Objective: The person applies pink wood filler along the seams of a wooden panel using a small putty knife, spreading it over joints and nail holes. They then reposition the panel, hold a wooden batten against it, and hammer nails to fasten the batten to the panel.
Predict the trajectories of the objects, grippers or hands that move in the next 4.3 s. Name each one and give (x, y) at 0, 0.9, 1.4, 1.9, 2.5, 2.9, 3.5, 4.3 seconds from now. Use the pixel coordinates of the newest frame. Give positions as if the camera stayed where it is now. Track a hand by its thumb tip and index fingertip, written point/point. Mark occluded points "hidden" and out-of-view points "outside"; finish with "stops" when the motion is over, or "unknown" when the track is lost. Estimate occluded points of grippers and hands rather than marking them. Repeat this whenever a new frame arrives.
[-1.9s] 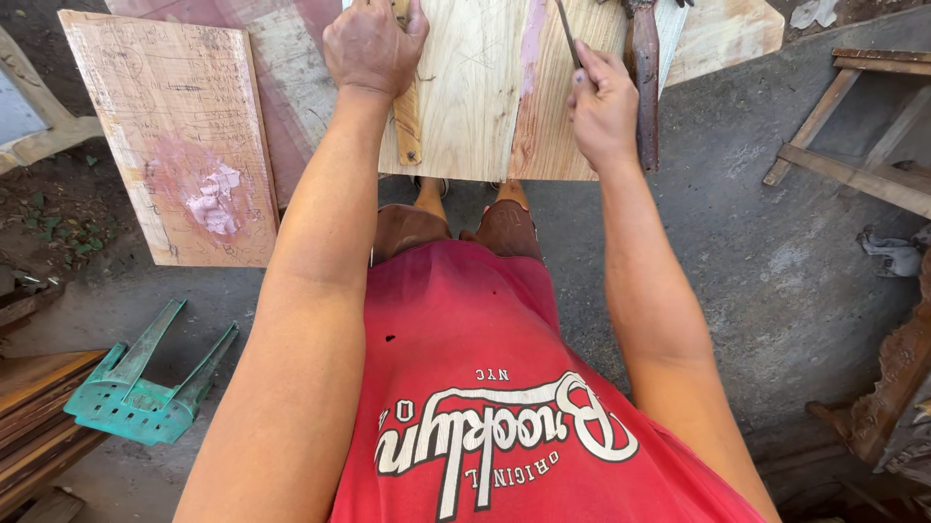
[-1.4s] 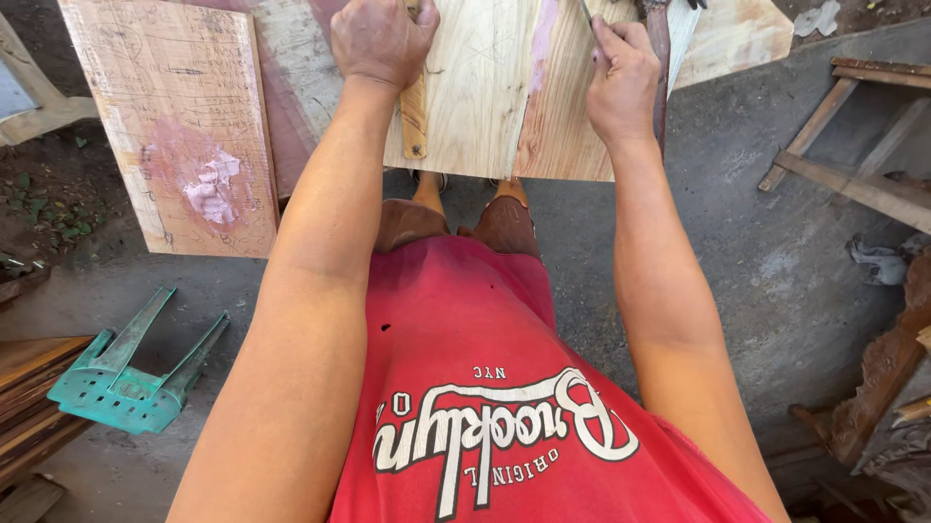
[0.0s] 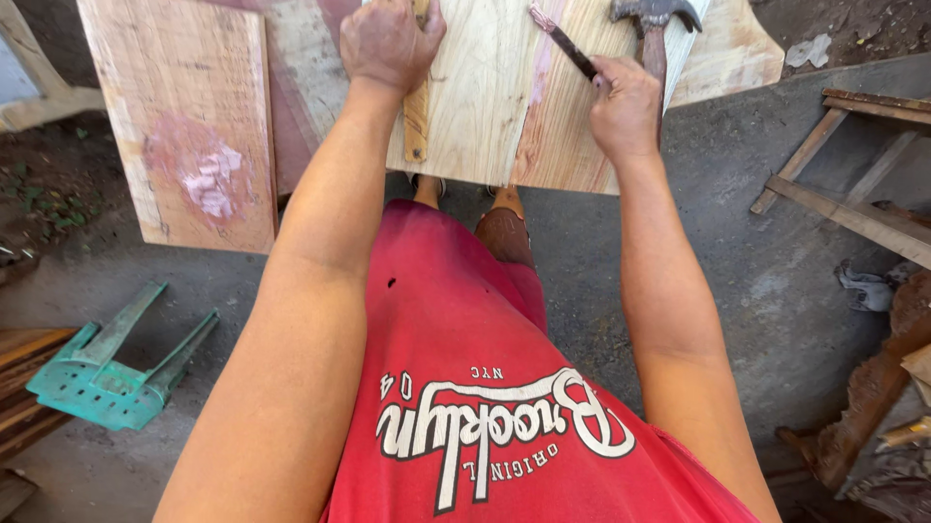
small putty knife: (570, 49) (567, 24) (579, 25) (582, 23) (588, 50) (612, 2) outside outside
claw hammer: (655, 52) (655, 52) (655, 52) (655, 52) (655, 52) (653, 66) (611, 105) hidden
left hand: outside/(413, 3) outside outside unknown
right hand: (599, 70)/(588, 54) (573, 65)/(576, 36) (577, 59)/(577, 31) (569, 78)/(586, 31) (602, 86)/(598, 50) (639, 45)/(629, 13) outside outside

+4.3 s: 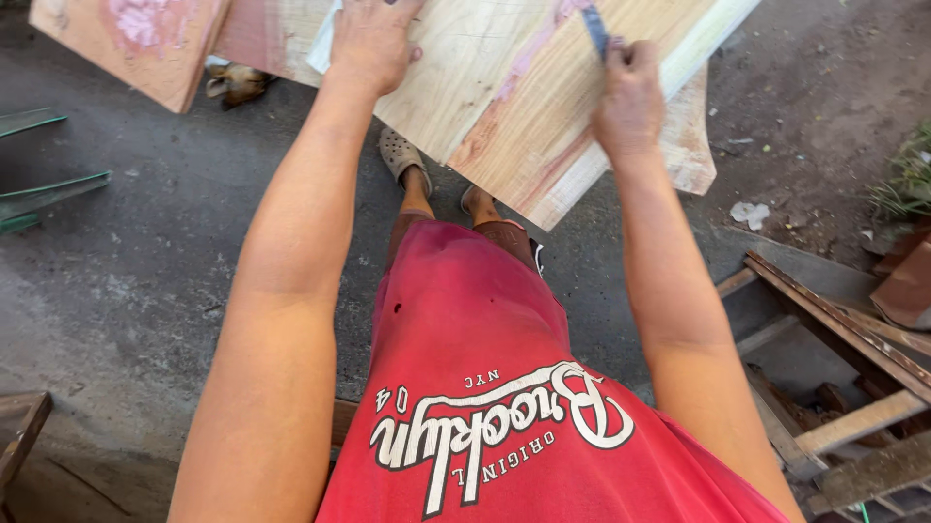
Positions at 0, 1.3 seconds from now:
small putty knife: (598, 35) (580, 52)
left hand: (420, 47)/outside (392, 20)/outside
right hand: (614, 69)/(612, 28) (610, 88)/(605, 68)

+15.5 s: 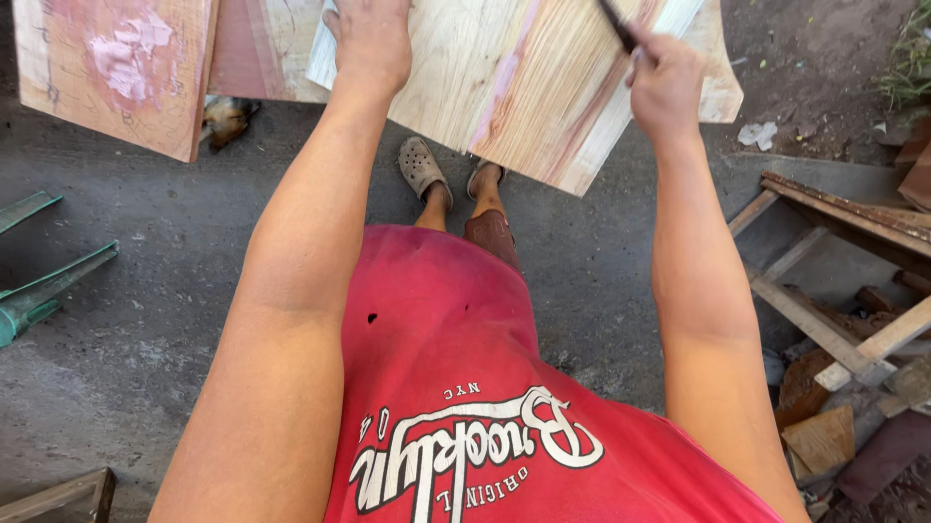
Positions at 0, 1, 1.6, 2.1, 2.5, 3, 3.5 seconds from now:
small putty knife: (618, 25) (526, 159) outside outside stops
claw hammer: hidden outside outside outside (317, 15) (503, 156) (519, 232)
wooden batten: hidden hidden outside outside outside (223, 35) (355, 122)
left hand: (391, 17)/outside (331, 68)/(354, 7) (192, 227)/(170, 192) (183, 207)/(176, 177) (251, 139)/(243, 112) (371, 56)/(341, 13) (381, 29)/(384, 27)
right hand: (635, 54)/(617, 27) (532, 170)/(525, 153) outside unknown

